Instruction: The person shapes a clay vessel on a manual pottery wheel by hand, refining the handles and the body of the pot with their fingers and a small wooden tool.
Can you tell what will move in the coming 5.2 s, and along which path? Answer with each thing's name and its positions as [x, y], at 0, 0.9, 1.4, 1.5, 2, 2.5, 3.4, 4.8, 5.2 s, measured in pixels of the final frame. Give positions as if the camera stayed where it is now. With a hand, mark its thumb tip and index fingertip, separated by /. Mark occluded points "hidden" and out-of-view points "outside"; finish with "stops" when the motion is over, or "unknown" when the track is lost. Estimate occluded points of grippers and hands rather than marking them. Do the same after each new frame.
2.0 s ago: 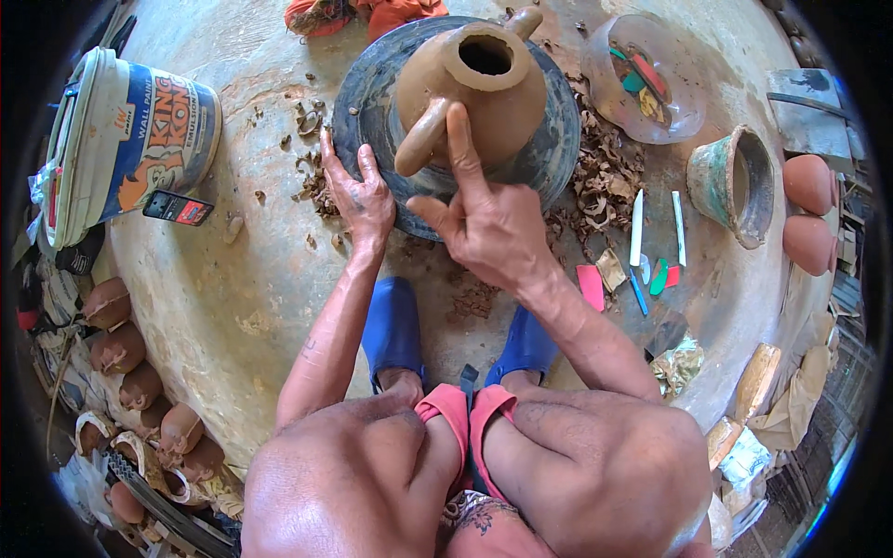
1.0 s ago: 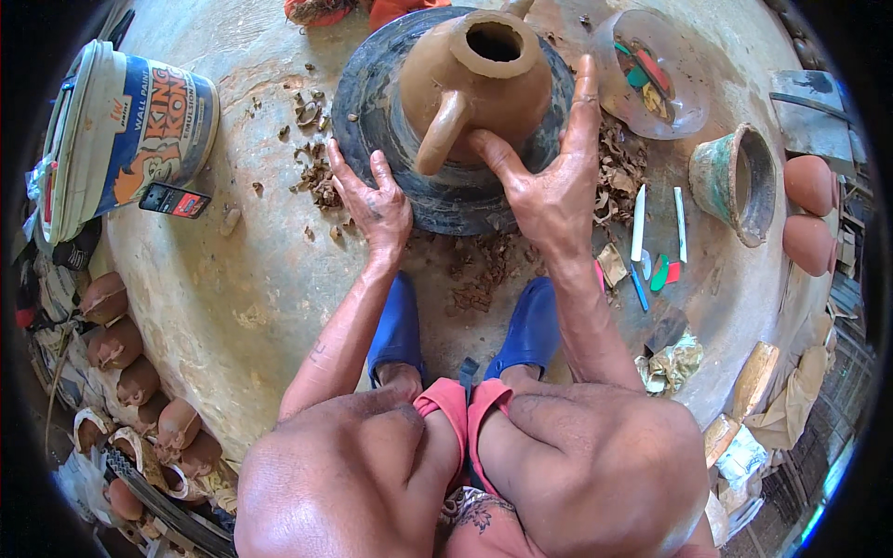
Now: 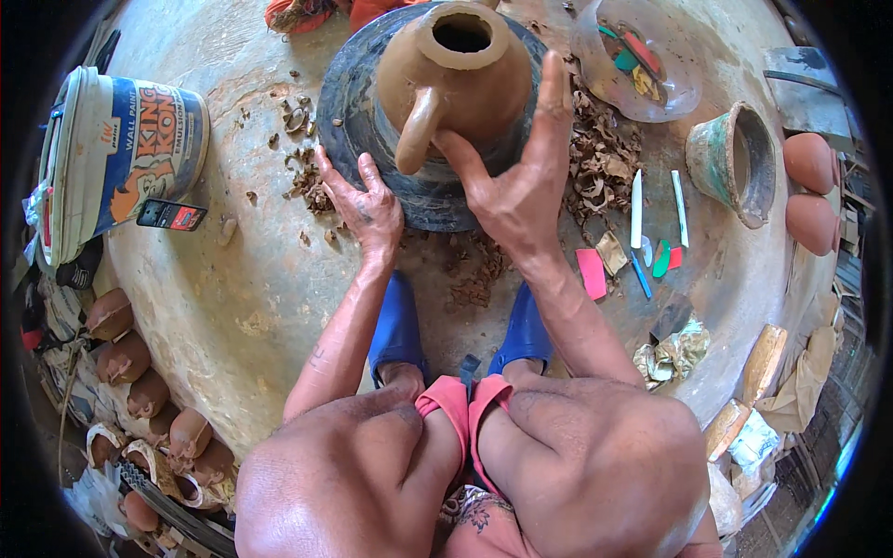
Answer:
two-handled clay vessel: [453, 78] [451, 77] [451, 75] [458, 85] [472, 78] [455, 71] [452, 71] [459, 70] [455, 78]
left hand: [360, 156]/[316, 145] [362, 157]/[314, 144] [366, 152]/[316, 143] [367, 157]/[313, 151] [349, 130]/[315, 134] [354, 128]/[312, 127] [355, 132]/[308, 133] [364, 142]/[316, 140] [358, 131]/[308, 128]
right hand: [440, 146]/[550, 58] [420, 211]/[421, 137] [439, 195]/[431, 141] [457, 196]/[453, 162] [455, 203]/[472, 164] [453, 176]/[519, 96] [455, 169]/[524, 93] [561, 93]/[575, 61] [585, 131]/[590, 130]

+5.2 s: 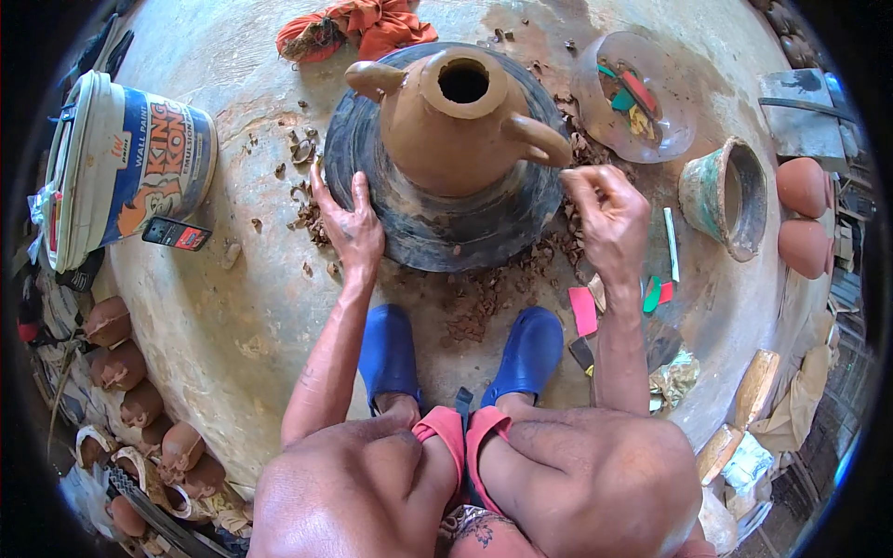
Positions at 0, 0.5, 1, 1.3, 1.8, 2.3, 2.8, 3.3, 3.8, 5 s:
two-handled clay vessel: [453, 121] [431, 135] [421, 137] [425, 138] [454, 131] stops
left hand: [360, 170]/[312, 163] [318, 159]/[298, 150] [330, 179]/[312, 174] [332, 174]/[309, 171] [345, 165]/[316, 161] [351, 164]/[321, 158] [354, 163]/[321, 158] [354, 156]/[323, 148] [356, 158]/[325, 144] [354, 157]/[319, 152]
right hand: [575, 176]/[581, 175] [746, 195]/[746, 189] [741, 199]/[744, 204] [713, 156]/[716, 162] [523, 117]/[566, 82] [560, 91]/[574, 89] [569, 100]/[564, 78] [552, 124]/[539, 103] [549, 152]/[537, 128] [538, 112]/[575, 91]

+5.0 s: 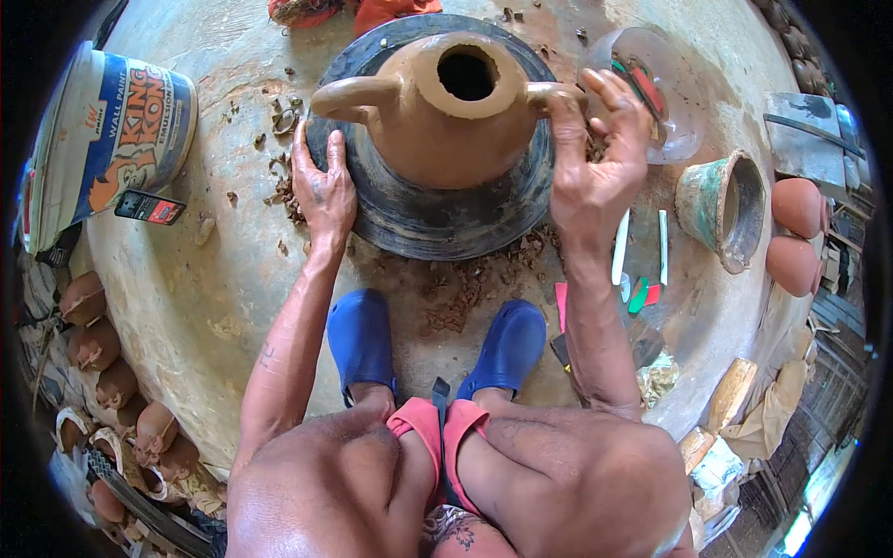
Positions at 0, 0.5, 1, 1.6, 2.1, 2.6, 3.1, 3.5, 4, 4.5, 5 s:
two-handled clay vessel: [453, 110] [455, 107] [455, 107] [450, 107] [449, 110] [440, 111] [433, 108] stops
right hand: [545, 98]/[588, 81] [550, 104]/[585, 81] [575, 94]/[597, 85] [538, 151]/[540, 108] [528, 156]/[530, 126] [544, 167]/[540, 110] [536, 166]/[541, 109] [519, 167]/[534, 112] [518, 169]/[522, 147] [536, 105]/[557, 91] [530, 108]/[536, 86]

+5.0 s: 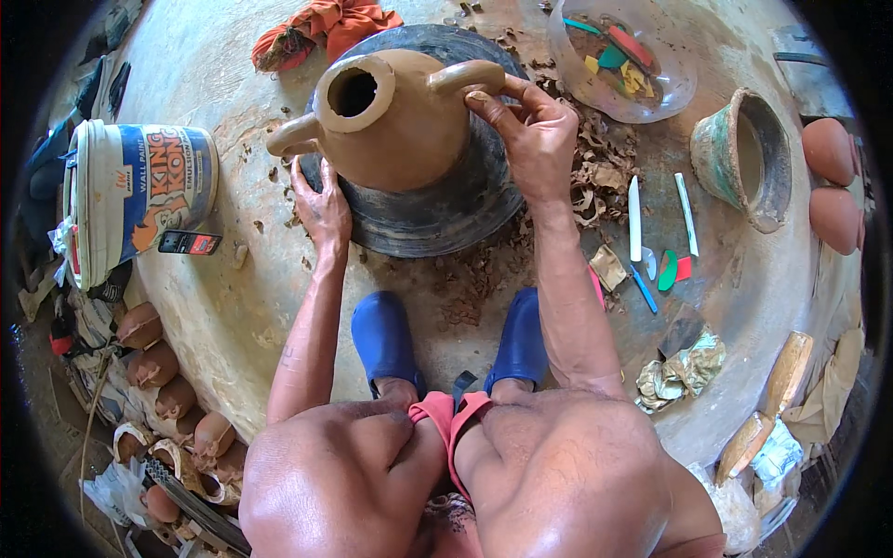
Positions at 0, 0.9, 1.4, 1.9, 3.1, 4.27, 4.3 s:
left hand: [326, 159]/[296, 156] [326, 157]/[293, 154] [324, 158]/[291, 156] [324, 152]/[293, 148] [330, 116]/[309, 101] [325, 153]/[293, 150] [324, 153]/[293, 150]
right hand: [472, 97]/[478, 73] [460, 135]/[457, 87] [459, 138]/[471, 97] [504, 123]/[511, 120] [452, 165]/[484, 40] [488, 124]/[505, 117] [484, 116]/[504, 104]

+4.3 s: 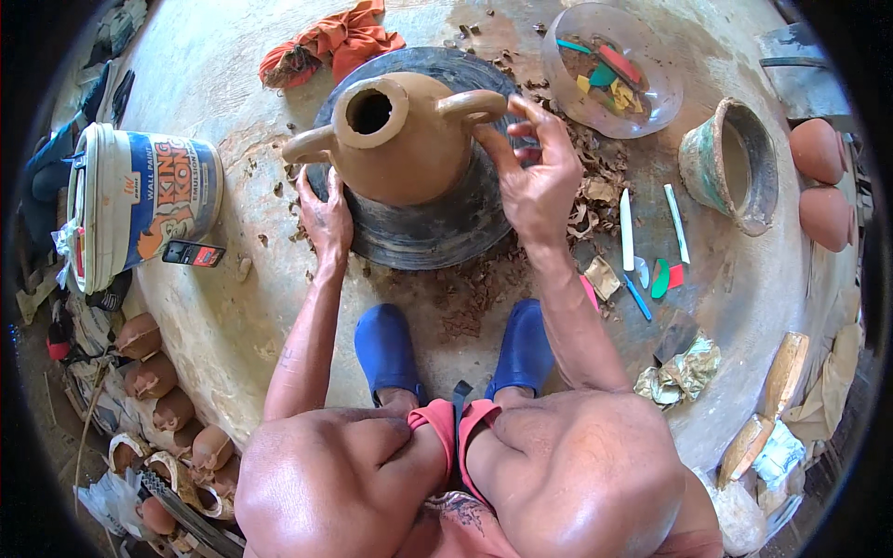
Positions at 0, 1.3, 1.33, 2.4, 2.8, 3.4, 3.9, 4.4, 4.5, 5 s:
right hand: [487, 135]/[505, 123] [465, 148]/[472, 119] [469, 150]/[474, 120] [471, 153]/[466, 123] [467, 148]/[462, 124] [475, 107]/[502, 75] [516, 85]/[517, 88] [497, 110]/[481, 75] [497, 112]/[484, 81] [490, 114]/[507, 89]

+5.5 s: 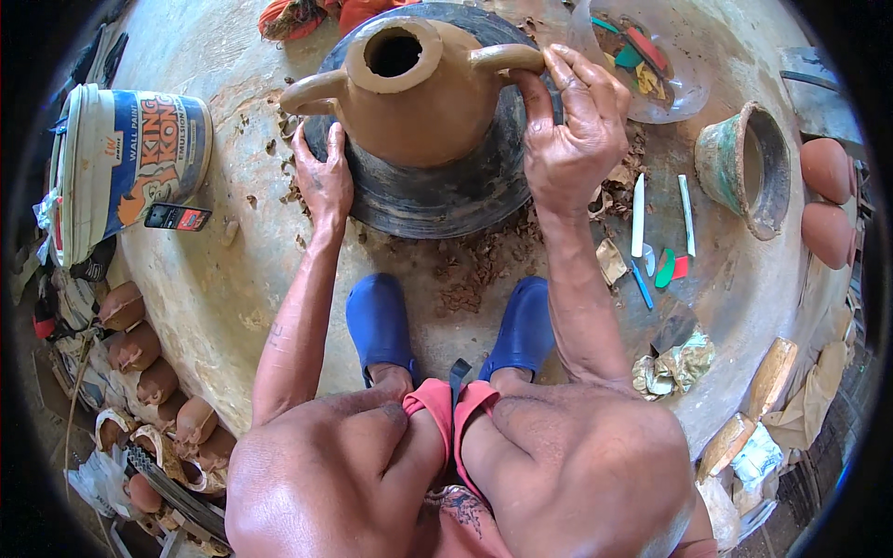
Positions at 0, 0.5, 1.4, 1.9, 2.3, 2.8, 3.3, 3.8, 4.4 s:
right hand: [521, 78]/[543, 48] [515, 81]/[539, 53] [509, 77]/[532, 59] [494, 102]/[490, 84] [497, 126]/[511, 104] [489, 139]/[505, 87] [511, 90]/[523, 83] [532, 101]/[536, 101] [437, 146]/[486, 84]

